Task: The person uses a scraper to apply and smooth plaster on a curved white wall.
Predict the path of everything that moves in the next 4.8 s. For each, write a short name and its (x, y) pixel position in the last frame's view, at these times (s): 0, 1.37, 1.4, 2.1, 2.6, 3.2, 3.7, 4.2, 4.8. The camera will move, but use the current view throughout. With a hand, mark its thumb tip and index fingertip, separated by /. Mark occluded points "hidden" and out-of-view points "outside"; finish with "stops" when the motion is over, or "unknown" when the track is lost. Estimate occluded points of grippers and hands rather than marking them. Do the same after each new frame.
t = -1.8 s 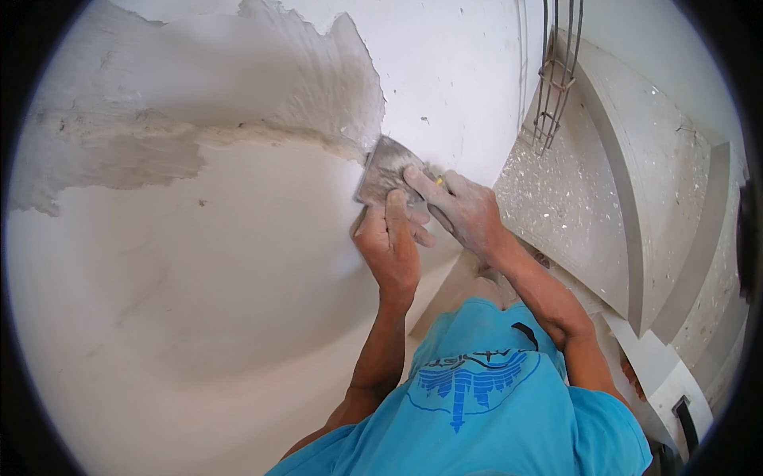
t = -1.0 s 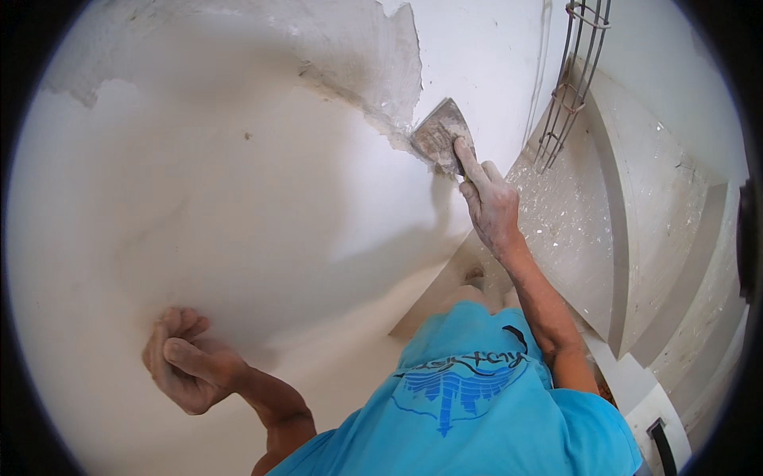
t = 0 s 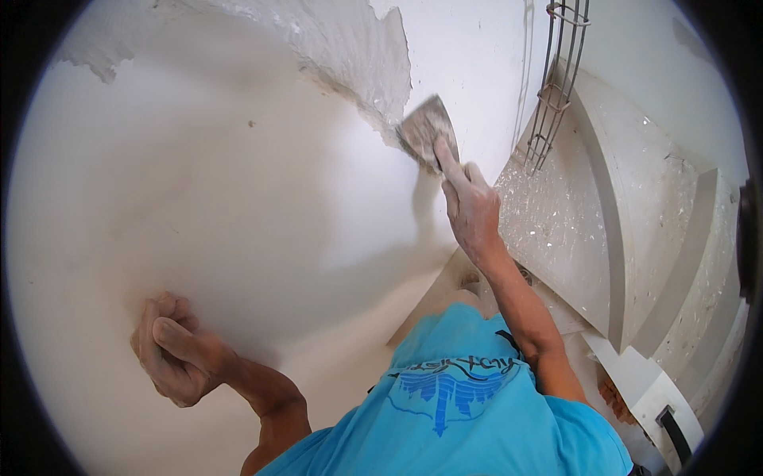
metal scraper with yellow handle: (433, 140) (429, 131) (428, 130) (425, 120) (421, 115) (405, 94) (434, 128) (396, 166) (400, 151)
left hand: (147, 315)/(155, 301) (139, 324)/(147, 305) (139, 324)/(146, 306) (143, 327)/(152, 307) (141, 327)/(148, 307) (142, 321)/(150, 303) (148, 330)/(148, 309) (390, 194)/(378, 176) (392, 160)/(386, 185)
right hand: (449, 180)/(440, 139) (443, 172)/(434, 133) (442, 172)/(434, 133) (438, 166)/(433, 120) (437, 164)/(430, 117) (424, 146)/(417, 94) (451, 176)/(448, 128) (412, 221)/(411, 166) (415, 198)/(414, 150)

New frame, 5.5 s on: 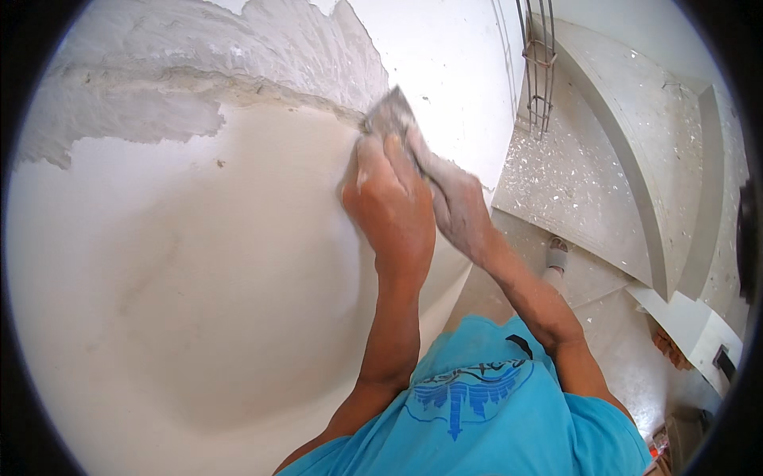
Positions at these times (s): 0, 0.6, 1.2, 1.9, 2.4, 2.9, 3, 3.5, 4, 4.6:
metal scraper with yellow handle: (395, 127) (399, 162) (401, 146) (396, 140) (393, 126) (389, 104) (391, 119) (395, 120) (405, 135) (397, 164)
left hand: (394, 138)/(392, 167) (399, 173)/(410, 194) (403, 152)/(410, 173) (399, 148)/(416, 179) (399, 133)/(408, 167) (392, 111)/(391, 146) (393, 127)/(391, 159) (400, 131)/(402, 158) (411, 145)/(415, 176) (401, 179)/(408, 209)
right hand: (426, 173)/(414, 123) (424, 208)/(413, 159) (432, 189)/(411, 141) (429, 180)/(405, 133) (424, 169)/(409, 122) (408, 161)/(403, 113) (414, 173)/(408, 123) (418, 167)/(405, 123) (444, 183)/(427, 133) (435, 209)/(413, 162)

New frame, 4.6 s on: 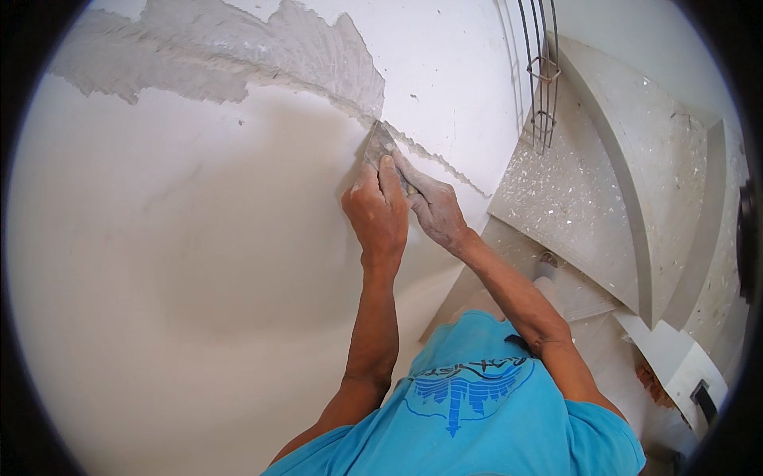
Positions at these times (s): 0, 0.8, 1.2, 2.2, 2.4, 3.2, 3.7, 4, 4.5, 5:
metal scraper with yellow handle: (385, 151) (412, 112) (384, 163) (407, 91) (403, 123) (399, 149) (383, 163) (385, 162) (385, 175) (388, 175)
left hand: (385, 162)/(389, 189) (411, 124)/(408, 133) (387, 171)/(383, 192) (408, 104)/(402, 125) (406, 133)/(402, 156) (401, 157)/(398, 178) (386, 172)/(385, 188) (387, 172)/(383, 192) (391, 181)/(384, 201) (394, 186)/(391, 194)
right hand: (415, 194)/(400, 151) (419, 159)/(422, 122) (399, 204)/(394, 160) (419, 148)/(417, 110) (420, 170)/(416, 128) (412, 194)/(414, 150) (396, 205)/(396, 161) (398, 207)/(394, 160) (403, 217)/(392, 165) (393, 207)/(393, 166)

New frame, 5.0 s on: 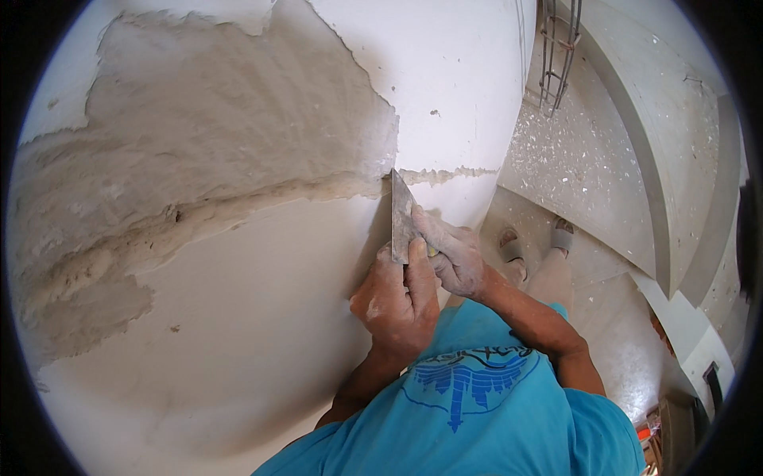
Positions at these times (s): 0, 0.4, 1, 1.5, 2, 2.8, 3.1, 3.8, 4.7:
metal scraper with yellow handle: (405, 221) (405, 226) (409, 210) (437, 201) (408, 228) (407, 199) (419, 121) (410, 195) (406, 185)
left hand: (421, 244)/(416, 253) (412, 249)/(414, 250) (424, 226)/(421, 220) (460, 220)/(445, 226) (418, 245)/(414, 247) (417, 216)/(417, 247) (433, 154)/(431, 194) (422, 213)/(420, 243) (414, 207)/(420, 243)
right hand: (418, 260)/(410, 204) (419, 262)/(409, 209) (428, 239)/(416, 188) (456, 249)/(442, 198) (425, 275)/(415, 215) (445, 244)/(418, 186) (450, 200)/(442, 135) (439, 237)/(423, 181) (444, 222)/(422, 170)

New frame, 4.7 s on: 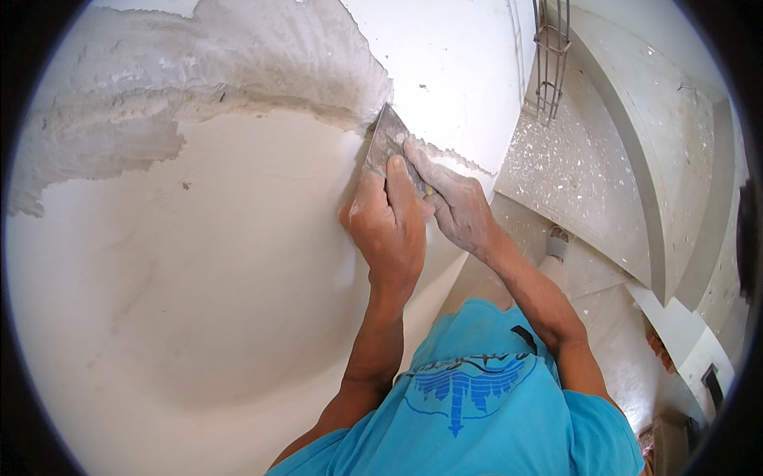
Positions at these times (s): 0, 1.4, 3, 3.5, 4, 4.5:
metal scraper with yellow handle: (395, 148) (391, 165) (395, 135) (400, 159) (395, 145) (400, 123)
left hand: (399, 160)/(404, 195) (399, 183)/(399, 208) (402, 150)/(407, 183) (410, 175)/(411, 207) (408, 158)/(406, 187) (406, 138)/(406, 169)
right hand: (430, 190)/(410, 138) (404, 214)/(401, 162) (410, 183)/(410, 136) (435, 210)/(420, 153) (427, 196)/(410, 143) (424, 181)/(424, 125)

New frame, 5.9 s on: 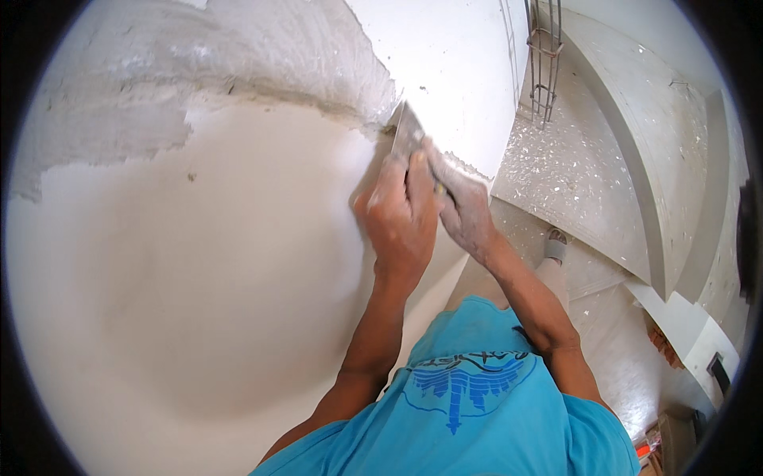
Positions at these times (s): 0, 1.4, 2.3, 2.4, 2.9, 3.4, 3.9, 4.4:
metal scraper with yellow handle: (411, 139) (398, 172) (403, 167) (400, 173) (398, 170) (397, 155) (396, 173) (395, 170)
left hand: (420, 156)/(414, 182) (406, 186)/(404, 213) (413, 177)/(409, 207) (410, 185)/(406, 213) (407, 182)/(406, 210) (402, 165)/(404, 185) (406, 187)/(407, 202) (406, 181)/(410, 200)
right hand: (425, 190)/(426, 139) (428, 213)/(411, 161) (429, 209)/(415, 155) (427, 217)/(412, 163) (427, 214)/(413, 160) (418, 203)/(412, 149) (422, 221)/(410, 163) (422, 221)/(405, 161)

